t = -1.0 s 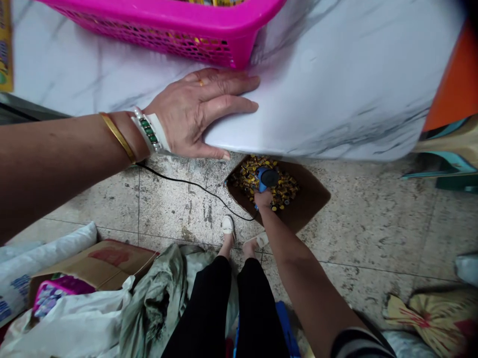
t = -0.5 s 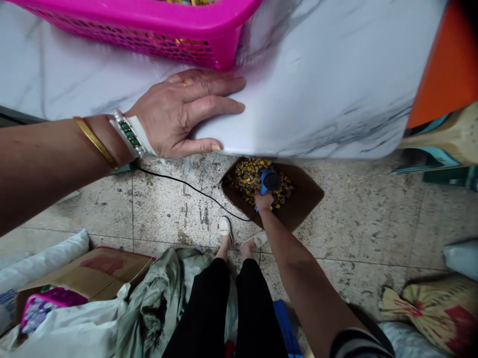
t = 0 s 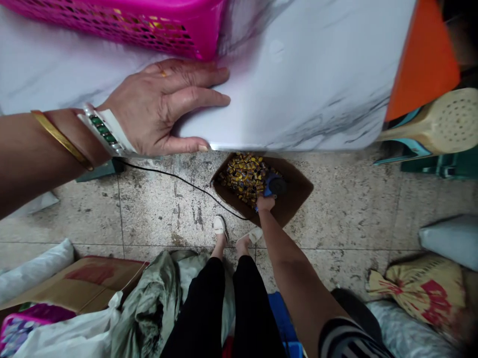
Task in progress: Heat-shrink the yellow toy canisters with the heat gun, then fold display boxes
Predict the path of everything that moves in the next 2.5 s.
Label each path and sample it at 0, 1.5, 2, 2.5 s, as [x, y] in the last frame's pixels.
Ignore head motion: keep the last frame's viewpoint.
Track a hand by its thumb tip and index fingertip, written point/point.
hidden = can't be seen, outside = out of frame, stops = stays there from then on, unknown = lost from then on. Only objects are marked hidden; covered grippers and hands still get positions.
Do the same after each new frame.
blue heat gun: [273, 187] [264, 200] [262, 204] [256, 202]
right hand: [261, 190]/[264, 191] [255, 204]/[258, 207] [253, 211]/[257, 213] [251, 213]/[256, 214]

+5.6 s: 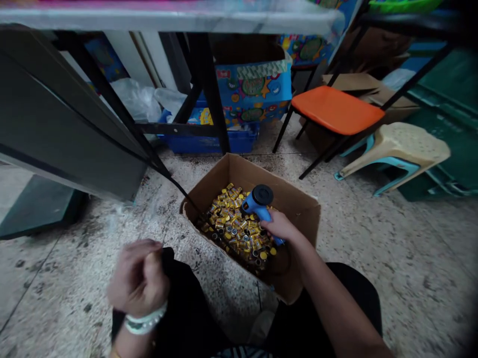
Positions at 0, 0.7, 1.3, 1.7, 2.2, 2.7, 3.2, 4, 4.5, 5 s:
blue heat gun: [258, 203] [257, 194] [251, 210] [248, 198] [277, 224] [268, 208] [263, 217] [283, 239] [286, 224] [266, 194]
cardboard box of yellow toy canisters: [250, 225] [250, 222] [241, 234] [243, 229] [238, 230] [232, 224] [225, 217] [231, 230] [229, 212] [236, 212]
left hand: [156, 244]/[156, 236] [201, 190]/[196, 188] [185, 213]/[177, 210] [200, 198]/[196, 191] [198, 186]/[185, 187] [186, 186]/[181, 190] [222, 175]/[221, 160] [238, 186]/[236, 189] [198, 168]/[189, 166] [192, 166]/[188, 164]
right hand: [260, 221]/[262, 219] [256, 213]/[259, 211] [255, 232]/[256, 226] [250, 222]/[254, 217] [273, 244]/[277, 241] [266, 231]/[270, 228] [264, 240]/[270, 236] [285, 262]/[288, 254] [284, 247]/[287, 241] [252, 206]/[256, 204]

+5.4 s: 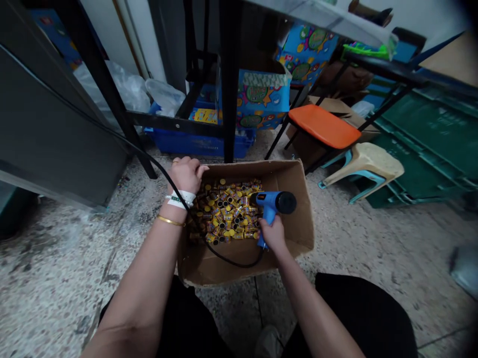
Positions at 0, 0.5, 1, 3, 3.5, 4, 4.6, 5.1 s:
blue heat gun: [272, 205] [261, 198] [272, 210] [222, 214] [279, 210] [286, 217] [319, 222] [284, 204]
cardboard box of yellow toy canisters: [243, 219] [244, 222] [247, 232] [236, 225] [236, 219] [234, 218] [303, 216] [253, 210]
left hand: [204, 165]/[198, 172] [203, 171]/[195, 177] [200, 161]/[192, 171] [188, 170]/[185, 170] [181, 171]/[158, 163] [156, 264]/[150, 277] [267, 210]/[250, 219] [192, 198]/[182, 208]
right hand: [259, 219]/[263, 216] [256, 217]/[259, 213] [256, 221]/[258, 218] [216, 234]/[220, 228] [271, 229]/[277, 226] [275, 237]/[279, 234] [314, 245]/[316, 239] [284, 229]/[287, 221]

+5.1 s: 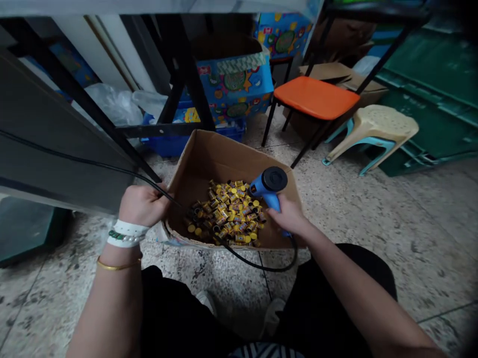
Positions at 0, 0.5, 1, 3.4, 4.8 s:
blue heat gun: [269, 187] [248, 189] [232, 174] [247, 200] [234, 152]
cardboard box of yellow toy canisters: [232, 197] [218, 197] [218, 196] [198, 207] hidden
left hand: [170, 195]/[164, 204] [156, 205]/[146, 215] [152, 207]/[140, 218] [225, 253]/[215, 256] unknown
right hand: [271, 211]/[273, 203] [250, 211]/[254, 202] [230, 196]/[235, 190] [256, 224]/[256, 214] [244, 185]/[249, 175]

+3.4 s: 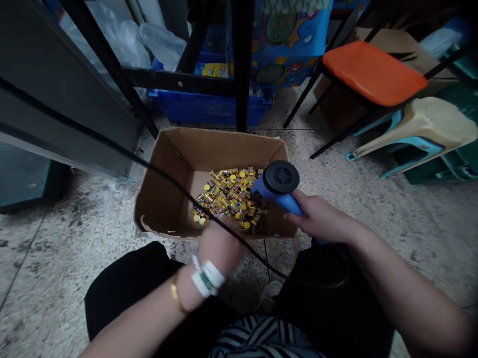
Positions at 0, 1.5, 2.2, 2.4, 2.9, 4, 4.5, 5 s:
blue heat gun: [278, 187] [292, 124] [249, 144] [250, 145] [192, 211] [221, 211] [217, 174] [269, 198]
cardboard box of yellow toy canisters: [217, 185] hidden [210, 172] [212, 187] [212, 197] stops
right hand: [286, 216]/[285, 205] [296, 171]/[301, 159] [261, 185]/[260, 174] [265, 180]/[267, 173] [214, 226]/[211, 217] [240, 226]/[237, 220] [225, 195]/[228, 186] [287, 220]/[284, 209]

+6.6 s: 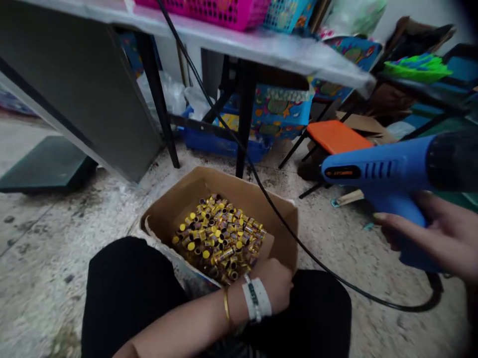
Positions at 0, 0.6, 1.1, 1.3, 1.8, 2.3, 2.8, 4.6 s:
blue heat gun: [392, 177] [241, 257] [240, 227] [232, 254] [222, 211] [175, 204] [194, 214] [196, 210]
cardboard box of yellow toy canisters: [220, 235] [225, 245] [228, 249] [228, 247] [199, 240] [175, 234] [180, 223] hidden
left hand: [285, 285]/[279, 290] [275, 355]/[272, 357] outside [263, 354]/[264, 350] [147, 306]/[163, 294] [132, 287]/[59, 316] [88, 306]/[93, 304] unknown
right hand: [375, 214]/[385, 208] [267, 269]/[262, 258] [256, 247]/[253, 236] [253, 265]/[245, 256] [224, 236]/[227, 226] [170, 230]/[173, 222] [199, 233]/[203, 226] [199, 233]/[203, 231]

